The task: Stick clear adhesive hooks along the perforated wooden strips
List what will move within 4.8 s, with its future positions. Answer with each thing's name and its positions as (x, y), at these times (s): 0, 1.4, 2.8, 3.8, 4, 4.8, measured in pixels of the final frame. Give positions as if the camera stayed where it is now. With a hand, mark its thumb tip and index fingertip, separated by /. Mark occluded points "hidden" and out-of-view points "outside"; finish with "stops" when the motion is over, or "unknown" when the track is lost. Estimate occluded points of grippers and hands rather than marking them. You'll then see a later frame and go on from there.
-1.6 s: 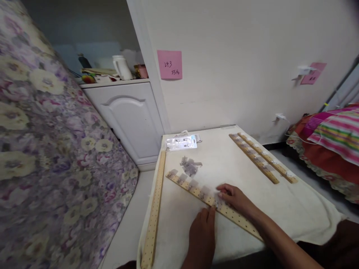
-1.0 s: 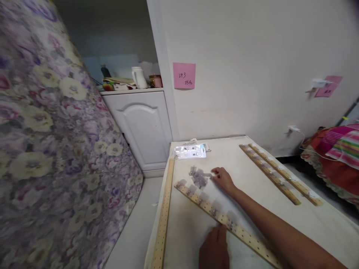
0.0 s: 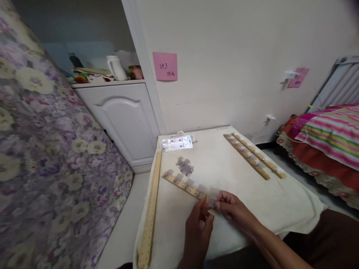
clear adhesive hook: (212, 199) (232, 203) (230, 203) (230, 206) (230, 205) (230, 208)
left hand: (211, 216)/(207, 200) (222, 229)/(227, 213) (222, 231)/(227, 214) (222, 231)/(228, 214) (223, 231)/(228, 214) (218, 234)/(223, 214)
right hand: (216, 203)/(220, 205) (234, 202)/(233, 201) (234, 204)/(232, 201) (229, 208)/(229, 201) (230, 207)/(230, 202) (191, 172)/(194, 172)

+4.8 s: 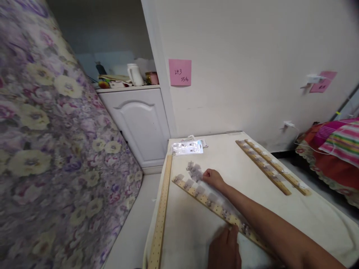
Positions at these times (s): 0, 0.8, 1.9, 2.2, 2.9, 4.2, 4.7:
clear adhesive hook: (200, 176) (233, 215) (260, 223) (268, 227) (269, 230) stops
left hand: (232, 250)/(237, 228) (229, 228)/(233, 227) (243, 240)/(246, 247) (257, 266)/(265, 255) (258, 265)/(266, 245) stops
right hand: (202, 178)/(205, 178) (238, 218)/(241, 219) (260, 220)/(261, 219) (268, 228)/(268, 225) (271, 230)/(269, 228) stops

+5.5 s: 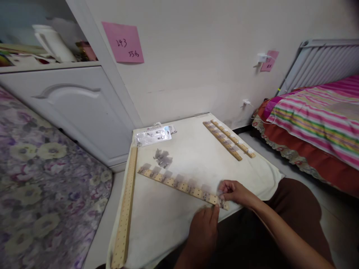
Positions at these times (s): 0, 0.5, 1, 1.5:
left hand: (213, 223)/(219, 207) (212, 224)/(218, 207) (211, 226)/(217, 209) (204, 223)/(211, 215)
right hand: (220, 199)/(222, 194) (222, 195)/(222, 192) (228, 211)/(229, 203) (225, 214)/(229, 208)

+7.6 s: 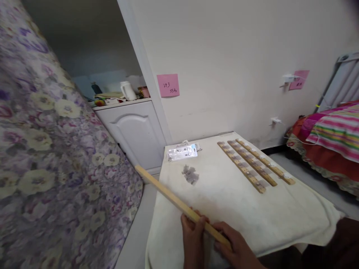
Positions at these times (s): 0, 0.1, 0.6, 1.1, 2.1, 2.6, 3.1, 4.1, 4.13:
bare perforated wooden strip: (181, 205) (183, 209) (228, 221) (227, 213) (210, 214) (218, 213) (214, 214) (217, 213) (218, 214)
pile of clear adhesive hooks: (190, 175) (190, 175) (190, 175) (190, 175) (185, 174) (190, 177) (186, 174) (204, 186) (204, 186)
left hand: (201, 216)/(192, 210) (200, 215)/(192, 210) (176, 207)/(170, 206) (176, 208)/(172, 206) (167, 205)/(169, 201) stops
right hand: (216, 252)/(209, 230) (224, 243)/(218, 235) (277, 235)/(269, 222) (273, 221)/(268, 210) (183, 183)/(182, 170) (206, 184)/(204, 186) (185, 185)/(186, 166) (221, 187)/(217, 185) (221, 187)/(218, 185)

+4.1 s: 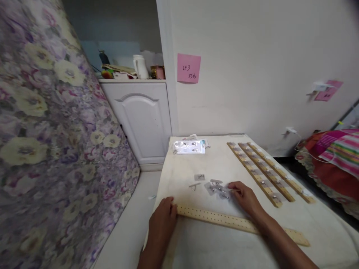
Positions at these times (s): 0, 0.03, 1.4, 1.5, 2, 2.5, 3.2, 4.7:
bare perforated wooden strip: (231, 222) (232, 222) (237, 218) (238, 220) (237, 218) (241, 222) (243, 221) (235, 221)
clear adhesive hook: hidden hidden (232, 194) (233, 196) (233, 190) (205, 201) (197, 200) (181, 202)
left hand: (173, 205)/(174, 199) (173, 205)/(174, 199) (179, 204)/(186, 194) (180, 203)/(186, 193) (179, 200)/(184, 192) (203, 204)/(204, 207) (193, 203)/(194, 202) (176, 208)/(178, 204)
right hand: (233, 191)/(229, 188) (234, 191)/(229, 188) (233, 196)/(236, 200) (232, 197)/(236, 202) (233, 192)/(233, 195) (205, 204)/(207, 210) (198, 200)/(198, 199) (184, 197)/(185, 197)

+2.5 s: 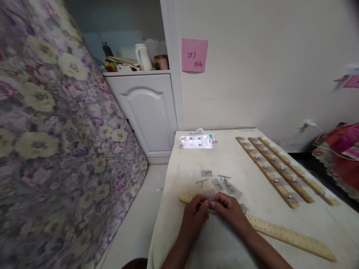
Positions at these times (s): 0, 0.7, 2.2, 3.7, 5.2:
bare perforated wooden strip: (250, 223) (252, 222) (243, 221) (244, 222) (245, 219)
clear adhesive hook: (210, 199) (202, 197) (186, 197) (186, 196) (189, 194)
left hand: (208, 201)/(210, 204) (198, 199)/(199, 199) (181, 203)/(183, 199) (180, 201)/(182, 201) (220, 224)/(227, 210)
right hand: (211, 202)/(213, 208) (203, 196)/(204, 196) (189, 192)/(190, 192) (187, 195)/(190, 191) unknown

